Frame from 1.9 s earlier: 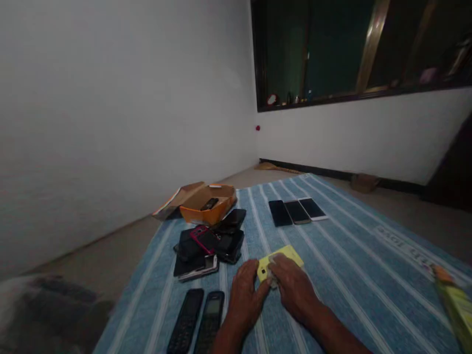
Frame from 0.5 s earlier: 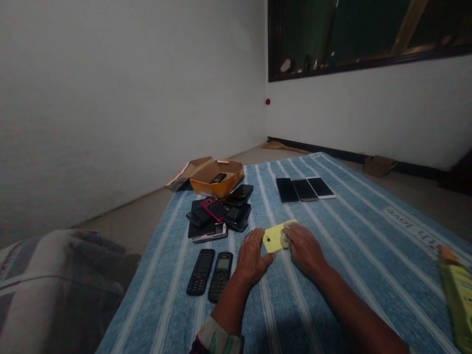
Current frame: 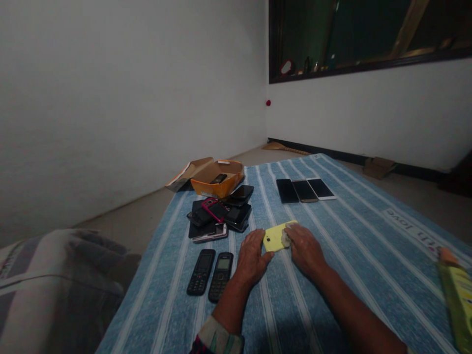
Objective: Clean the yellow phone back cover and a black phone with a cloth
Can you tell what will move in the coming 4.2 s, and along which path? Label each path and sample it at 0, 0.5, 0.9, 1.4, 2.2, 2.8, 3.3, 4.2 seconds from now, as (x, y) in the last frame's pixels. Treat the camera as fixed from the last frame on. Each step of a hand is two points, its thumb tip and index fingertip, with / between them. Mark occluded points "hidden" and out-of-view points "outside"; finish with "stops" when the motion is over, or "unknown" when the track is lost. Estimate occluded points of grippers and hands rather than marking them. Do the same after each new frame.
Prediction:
small grayish-white cloth: (286, 237) (276, 245) (290, 236) (278, 244) (270, 245) (276, 232) (281, 229) (298, 233)
left hand: (270, 254)/(266, 232) (272, 253)/(267, 231) (270, 254)/(267, 232) (270, 252)/(266, 231) (264, 252)/(265, 231) (272, 248)/(268, 228) (276, 249)/(271, 228) (281, 249)/(275, 230)
right hand: (294, 240)/(282, 231) (282, 247)/(271, 241) (298, 238)/(289, 232) (283, 250)/(277, 239) (272, 253)/(262, 244) (279, 239)/(271, 238) (285, 236)/(278, 237) (302, 245)/(292, 240)

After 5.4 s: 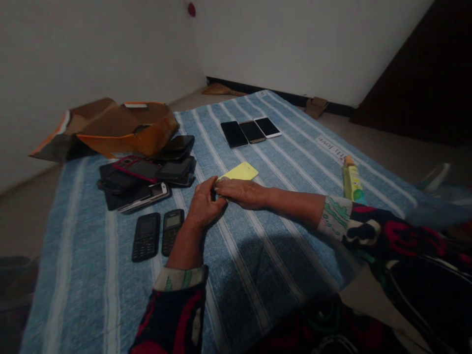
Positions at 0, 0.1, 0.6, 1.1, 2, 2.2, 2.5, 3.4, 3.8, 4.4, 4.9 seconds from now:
yellow phone: (237, 176) (237, 176) (238, 176) (240, 176) (230, 183) stops
small grayish-white cloth: (218, 188) (218, 188) (215, 186) (213, 185) (222, 177) (233, 170) (244, 168) (250, 175) (252, 174) (249, 178) (239, 180)
right hand: (225, 199)/(214, 200) (224, 199)/(215, 201) (216, 193)/(210, 195) (215, 184)/(212, 185) (220, 178)/(222, 181) (232, 170)/(233, 173) (242, 165)/(243, 170) (252, 174)/(251, 180) (253, 175)/(250, 178) (252, 179)/(247, 181) (244, 189)/(235, 188)

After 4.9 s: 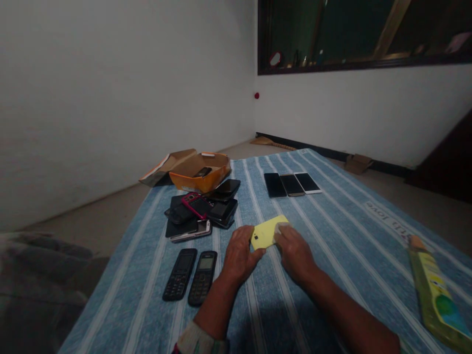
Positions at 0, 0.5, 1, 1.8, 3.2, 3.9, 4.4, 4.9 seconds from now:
small grayish-white cloth: (279, 230) (286, 227) (270, 234) (274, 232) (269, 232) (266, 231) (278, 224) (267, 231)
left hand: (261, 249)/(257, 231) (261, 250)/(257, 231) (262, 249)/(258, 233) (254, 245)/(254, 226) (246, 243)/(254, 226) (249, 243)/(253, 226) (257, 244)/(254, 227) (265, 251)/(258, 232)
right hand: (282, 242)/(272, 238) (290, 235)/(280, 231) (269, 249)/(262, 243) (272, 245)/(267, 245) (270, 246)/(259, 242) (269, 249)/(256, 243) (279, 238)/(269, 233) (272, 245)/(261, 238)

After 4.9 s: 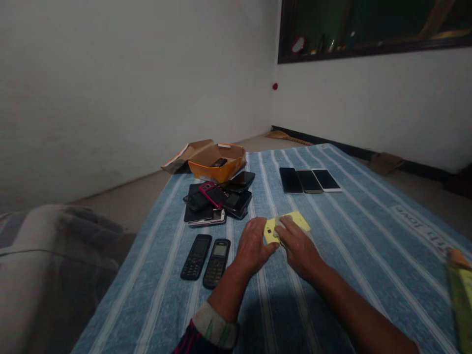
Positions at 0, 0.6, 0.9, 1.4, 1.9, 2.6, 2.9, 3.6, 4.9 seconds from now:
yellow phone: (287, 224) (287, 228) (285, 230) (286, 230) (289, 231) (289, 229) (284, 231) (286, 229) (294, 214)
small grayish-white cloth: (280, 225) (275, 232) (283, 230) (288, 229) (278, 236) (268, 228) (300, 215) (280, 223) (277, 218)
left hand: (277, 244)/(271, 225) (276, 245)/(273, 232) (280, 249)/(273, 232) (281, 253)/(272, 233) (278, 251)/(273, 235) (271, 248)/(268, 218) (271, 249)/(269, 220) (272, 247)/(268, 218) (270, 232)/(274, 235)
right hand: (285, 239)/(273, 231) (285, 248)/(270, 241) (292, 245)/(277, 238) (298, 249)/(282, 236) (282, 255)/(270, 241) (279, 241)/(265, 232) (298, 225)/(290, 218) (288, 237)/(275, 229) (286, 234)/(271, 221)

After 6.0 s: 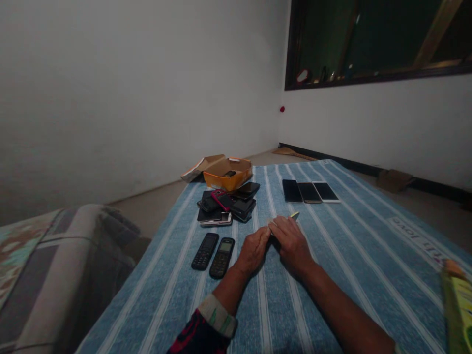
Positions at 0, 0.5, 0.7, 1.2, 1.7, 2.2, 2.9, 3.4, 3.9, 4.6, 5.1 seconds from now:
yellow phone: (291, 218) (282, 233) (284, 233) (286, 235) (284, 238) (285, 238) (285, 239) (282, 243) (289, 236) (283, 246) (291, 236)
small grayish-white cloth: (271, 224) (297, 225) (299, 228) (302, 229) (298, 230) (276, 234) (274, 231) (283, 232) stops
left hand: (269, 232)/(276, 234) (272, 238)/(278, 245) (273, 238)/(277, 245) (277, 245)/(279, 248) (282, 266)/(279, 239) (283, 260)/(276, 238) (277, 261)/(272, 223) (277, 257)/(282, 226) (278, 256)/(281, 224) (279, 257)/(286, 230) (277, 257)/(280, 225)
right hand: (280, 235)/(267, 225) (300, 227)/(292, 217) (302, 225)/(295, 215) (304, 230)/(296, 220) (305, 235)/(294, 229) (285, 245)/(272, 238) (282, 241)/(271, 231) (284, 232)/(278, 233) (281, 235)/(272, 233) (286, 233)/(279, 233) (280, 236)/(274, 238)

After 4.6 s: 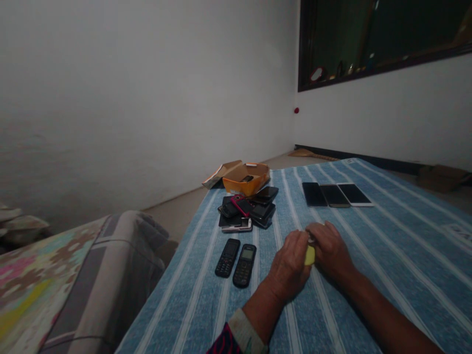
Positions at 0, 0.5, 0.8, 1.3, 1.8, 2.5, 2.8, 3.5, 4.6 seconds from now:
yellow phone: (310, 253) (319, 242) (310, 253) (320, 241) (312, 249) (318, 243) (317, 243) (313, 241) (311, 243)
small grayish-white cloth: (310, 237) (310, 238) (310, 239) (312, 237) (314, 234) (329, 224) (328, 224) (326, 230) (326, 233)
left hand: (306, 265)/(313, 236) (304, 265)/(306, 230) (306, 265)/(311, 231) (305, 264)/(308, 230) (304, 264)/(310, 231) (304, 263)/(312, 232) (306, 263)/(311, 232) (305, 263)/(308, 229) (304, 265)/(301, 231)
right hand: (312, 239)/(304, 238) (305, 242)/(299, 244) (313, 239)/(304, 241) (311, 240)/(301, 239) (318, 237)/(307, 234) (333, 229)/(324, 220) (334, 231)/(324, 221) (333, 234)/(322, 225) (329, 235)/(326, 233)

